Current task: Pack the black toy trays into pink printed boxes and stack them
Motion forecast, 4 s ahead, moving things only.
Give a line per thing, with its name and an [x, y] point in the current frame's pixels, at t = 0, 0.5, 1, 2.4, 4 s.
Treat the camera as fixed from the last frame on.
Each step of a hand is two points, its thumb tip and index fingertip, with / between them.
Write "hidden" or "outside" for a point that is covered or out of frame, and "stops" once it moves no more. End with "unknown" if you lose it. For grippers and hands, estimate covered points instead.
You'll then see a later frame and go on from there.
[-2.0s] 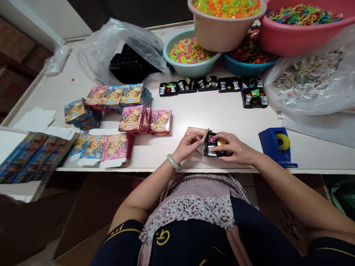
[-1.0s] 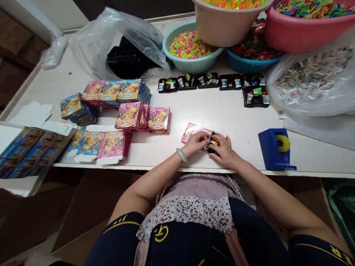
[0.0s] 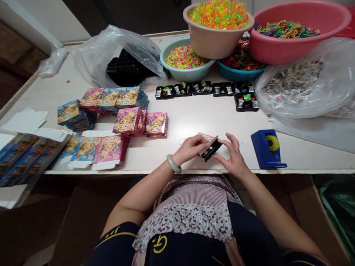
pink printed box: [207, 146] [199, 159] [201, 162] [209, 151] [176, 140]
black toy tray: [211, 151] [199, 148] hidden hidden hidden
left hand: [209, 145]/[206, 147] [192, 155]/[189, 145] [195, 156]/[196, 154] [200, 149]/[200, 144] [163, 134]/[161, 124]
right hand: [215, 153]/[215, 145] [210, 152]/[209, 144] [210, 156]/[211, 153] [279, 157]/[277, 157] [185, 140]/[188, 135]

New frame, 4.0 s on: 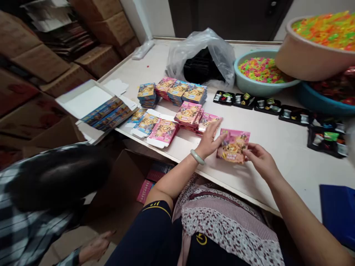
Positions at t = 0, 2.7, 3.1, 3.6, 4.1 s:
red plastic stool: hidden [169, 158] [183, 168] [183, 169] [181, 170]
left hand: [225, 136]/[226, 125] [175, 156]/[170, 159] [190, 171]/[181, 174] [191, 173]/[181, 175] [188, 173]/[178, 174]
right hand: [242, 150]/[243, 146] [213, 173]/[217, 169] [217, 172]/[220, 167] [218, 171]/[222, 165] [217, 176]/[222, 169]

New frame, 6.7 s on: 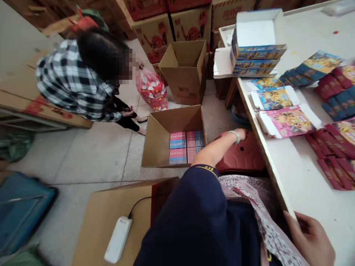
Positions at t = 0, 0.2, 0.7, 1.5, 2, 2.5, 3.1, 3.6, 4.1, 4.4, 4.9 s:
pink printed box: [287, 121] [287, 121] [289, 117] outside outside outside outside outside outside outside outside
red plastic stool: [241, 154] [242, 149] [254, 149] stops
left hand: [244, 136]/[246, 132] [229, 131]/[231, 130] [281, 112]/[278, 107] outside/[349, 147] outside outside outside outside outside outside outside
right hand: [285, 213]/[292, 217] [283, 211]/[286, 213] [285, 205]/[282, 206] outside outside outside outside outside outside outside outside

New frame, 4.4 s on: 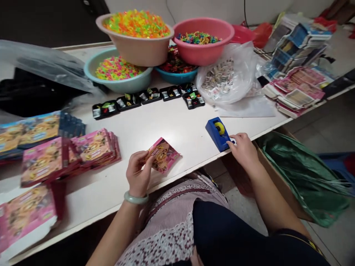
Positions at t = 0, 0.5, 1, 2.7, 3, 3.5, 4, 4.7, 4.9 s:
pink printed box: [164, 156] [167, 157] [166, 164] [140, 164] [139, 163] [138, 164] [143, 165] [145, 163] [147, 162]
black toy tray: [194, 100] [194, 100] [194, 100] [178, 133] [177, 133] [174, 156] [171, 158] stops
left hand: [153, 157]/[148, 154] [158, 159]/[154, 153] [162, 168]/[168, 151] [138, 173]/[147, 161] [163, 168]/[155, 163] [146, 160]/[144, 165] [153, 161]/[150, 166] [160, 159]/[157, 163] [162, 158]/[160, 162]
right hand: [226, 141]/[225, 138] [230, 149]/[231, 152] [164, 156]/[162, 145] [178, 137]/[177, 132] [176, 143]/[172, 133] [176, 166]/[166, 161] [174, 169]/[163, 165] [168, 170]/[162, 162] [170, 172]/[164, 164]

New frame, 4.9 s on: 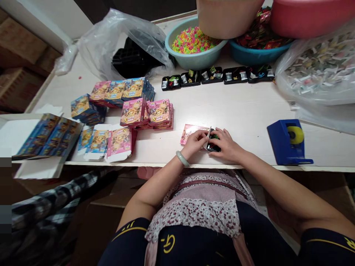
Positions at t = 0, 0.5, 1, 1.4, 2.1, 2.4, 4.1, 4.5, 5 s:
pink printed box: [194, 137] [203, 140] [207, 146] [199, 149] [200, 158] [200, 159] [203, 158] [203, 157] [205, 159]
black toy tray: [214, 141] [221, 145] [206, 142] [190, 144] [187, 153] [188, 156] hidden hidden hidden
left hand: [209, 138]/[206, 141] [218, 143]/[214, 145] [198, 131]/[202, 134] [192, 148]/[191, 139] [197, 158]/[195, 144] [197, 160]/[195, 147] [198, 154]/[201, 150] [197, 155]/[197, 150] [198, 159]/[203, 154]
right hand: [210, 154]/[207, 144] [221, 149]/[217, 148] [219, 138]/[213, 132] [208, 147]/[200, 133] [199, 149]/[193, 139] [201, 153]/[196, 144] unknown

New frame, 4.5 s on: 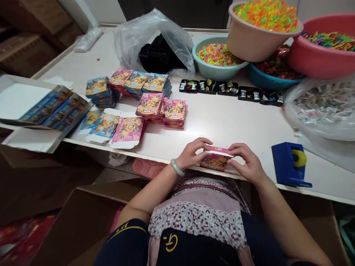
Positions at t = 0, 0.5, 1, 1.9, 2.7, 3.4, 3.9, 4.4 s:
pink printed box: [215, 159] [217, 162] [216, 146] [217, 143] [216, 152] [175, 107] stops
pink printed box: [128, 131] [128, 131] [128, 131] [128, 131] [128, 131] [134, 136] [179, 135] [205, 139]
left hand: [211, 156]/[211, 152] [211, 160]/[217, 156] [210, 147]/[214, 142] [213, 145]/[220, 140] [215, 144]/[221, 139] [122, 138]/[117, 141] [161, 142]/[168, 133] [198, 146]/[199, 138]
right hand: [228, 158]/[228, 155] [230, 160]/[227, 158] [268, 161]/[267, 153] [299, 182]/[294, 186] [220, 145]/[225, 135] [186, 115]/[190, 113] unknown

